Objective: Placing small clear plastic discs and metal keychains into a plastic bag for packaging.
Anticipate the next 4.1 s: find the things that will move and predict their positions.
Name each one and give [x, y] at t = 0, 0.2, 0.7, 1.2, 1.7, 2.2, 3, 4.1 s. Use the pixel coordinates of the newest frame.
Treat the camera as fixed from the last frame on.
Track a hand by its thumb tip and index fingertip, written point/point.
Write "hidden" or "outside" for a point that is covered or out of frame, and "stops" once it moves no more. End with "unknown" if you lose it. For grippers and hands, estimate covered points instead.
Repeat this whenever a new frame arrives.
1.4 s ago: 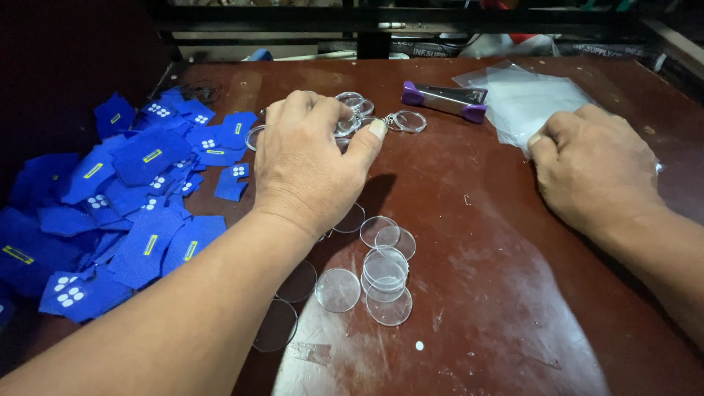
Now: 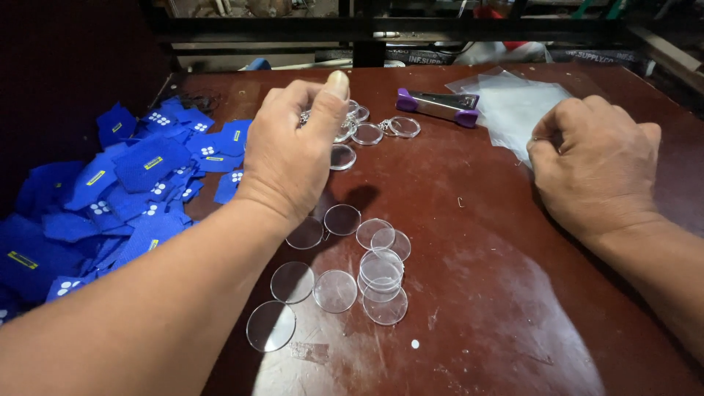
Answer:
clear plastic bag: [523, 112] [523, 112] [526, 112] [500, 90] [447, 150] [439, 112] [420, 124] [399, 161]
left hand: [337, 83]/[343, 114] [353, 94]/[343, 101] [350, 116]/[349, 128] [408, 137]/[351, 17] [438, 119]/[406, 83] [392, 125]/[402, 130] [340, 128]/[342, 126] [391, 172]/[387, 186]
right hand: [545, 144]/[542, 148] [536, 145]/[541, 153] [524, 144]/[519, 149] [536, 60]/[524, 49] [454, 97]/[457, 101] [477, 86]/[464, 69] [471, 109]/[480, 114] [395, 134]/[398, 150]

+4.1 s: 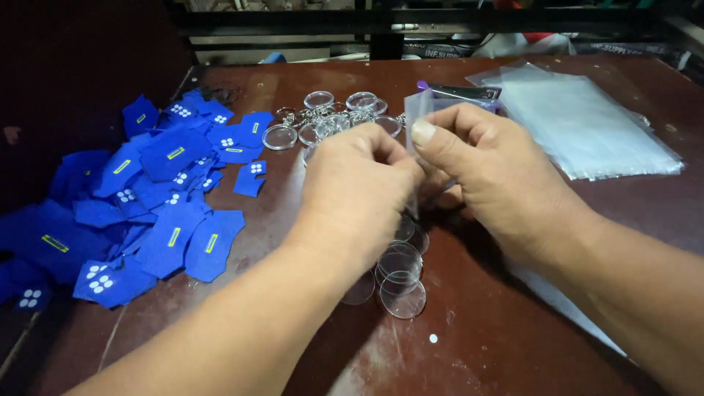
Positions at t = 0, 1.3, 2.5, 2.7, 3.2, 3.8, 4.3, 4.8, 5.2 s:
clear plastic bag: [418, 154] [427, 244] [445, 207] [442, 198] [444, 208] [439, 211] [438, 205] [428, 182] [426, 189]
left hand: [410, 166]/[406, 180] [388, 150]/[388, 165] [383, 136]/[388, 141] [386, 132]/[394, 133] [389, 136]/[392, 144] [389, 135]/[389, 148] [391, 131]/[391, 141] [375, 121]/[374, 129] [383, 134]/[384, 135]
right hand: [414, 127]/[417, 144] [435, 155]/[429, 157] [442, 115]/[436, 110] [437, 131]/[428, 103] [444, 123]/[455, 129] [451, 121]/[453, 131] [458, 102]/[457, 127] [444, 119]/[452, 86] [449, 122]/[445, 107]

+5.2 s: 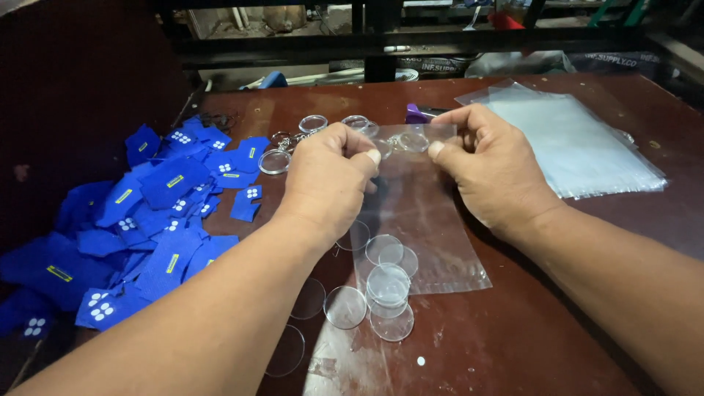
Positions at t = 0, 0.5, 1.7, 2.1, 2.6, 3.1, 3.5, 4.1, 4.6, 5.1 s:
clear plastic bag: [414, 211] [411, 222] [389, 225] [384, 218] [384, 237] [385, 245] [387, 243] [393, 217] [400, 226] [407, 231]
clear round keychain with metal ring: [411, 141] [411, 141] [411, 141] [411, 141] [411, 141] [408, 150] [443, 122] [473, 45] [484, 107] [469, 128]
left hand: [371, 159]/[371, 160] [380, 167]/[380, 169] [343, 170]/[346, 174] [341, 169]/[335, 172] [350, 178]/[357, 174] [351, 181]/[360, 178] [353, 179]/[361, 177] [360, 158]/[366, 162] [370, 166]/[379, 164] [372, 172]/[376, 181]
right hand: [434, 146]/[430, 132] [424, 147]/[427, 128] [426, 150]/[413, 127] [423, 153]/[428, 147] [435, 172]/[433, 165] [419, 164]/[413, 146] [456, 127]/[443, 136] [485, 51]/[481, 56] [488, 112]/[481, 118] [465, 131]/[457, 121]

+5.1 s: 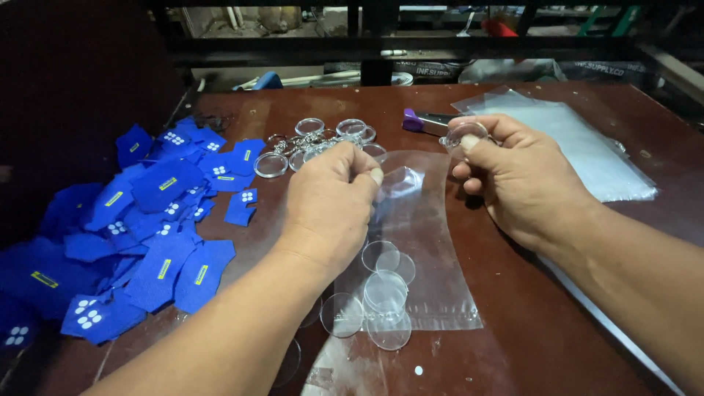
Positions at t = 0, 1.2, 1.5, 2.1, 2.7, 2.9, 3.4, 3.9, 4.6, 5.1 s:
clear plastic bag: [405, 240] [404, 253] [407, 251] [406, 253] [407, 250] [403, 255] [407, 255] [403, 254] [412, 232] [403, 250]
clear round keychain with metal ring: [466, 137] [462, 115] [475, 107] [450, 149] [452, 155] [454, 150] [439, 171] [448, 177] [443, 114] [410, 153]
left hand: [370, 180]/[374, 188] [380, 183]/[382, 200] [379, 182]/[379, 199] [377, 188]/[387, 196] [381, 178]/[381, 195] [383, 186]/[390, 196] [377, 185]/[388, 189] [376, 183]/[388, 179] [376, 162]/[379, 170] [374, 176]/[383, 176]
right hand: [463, 140]/[454, 130] [467, 106]/[459, 114] [466, 111]/[473, 103] [445, 160]/[437, 161] [447, 160]/[440, 162] [448, 158]/[444, 153] [426, 181]/[425, 186] [438, 174]/[433, 167] [441, 117]/[431, 102] [409, 149]/[414, 149]

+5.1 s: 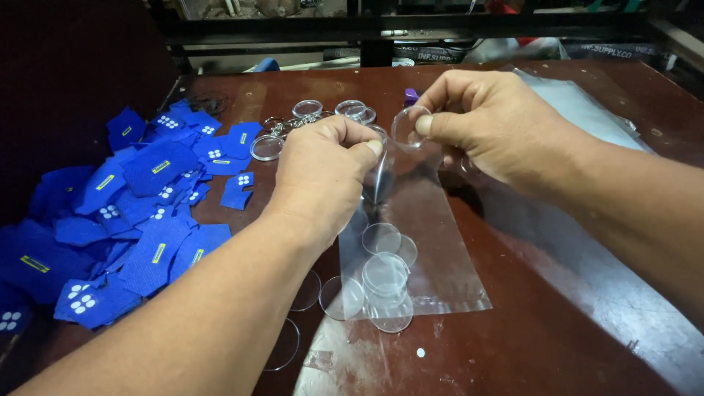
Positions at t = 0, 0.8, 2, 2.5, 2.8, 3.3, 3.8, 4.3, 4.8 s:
clear round keychain with metal ring: [411, 128] [410, 104] [468, 178] [471, 174] [474, 177] [456, 176] [468, 166] stops
right hand: [410, 124]/[416, 124] [411, 105]/[415, 103] [463, 177]/[436, 164] [479, 176]/[453, 147] [489, 172]/[460, 151] [470, 166]/[459, 139] [473, 160]/[463, 138] [473, 168]/[460, 142] [471, 168]/[453, 146]

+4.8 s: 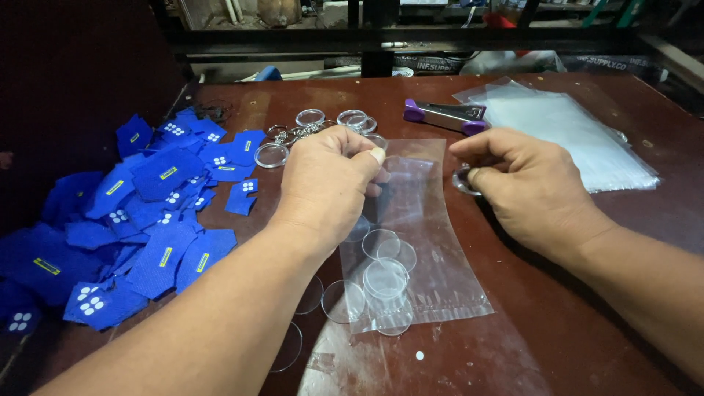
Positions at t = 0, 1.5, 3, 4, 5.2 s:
clear plastic bag: [405, 233] [402, 235] [403, 243] [399, 225] [387, 162]
clear round keychain with metal ring: [468, 180] [403, 115] [415, 157] [438, 209] [438, 209]
left hand: [377, 156]/[379, 165] [383, 157]/[383, 165] [384, 162]/[387, 166] [371, 148]/[376, 157] [371, 122]/[367, 122]
right hand: [468, 177]/[451, 156] [398, 115]/[405, 108] [403, 151]/[408, 146] [448, 179]/[447, 185] [412, 107]/[421, 107]

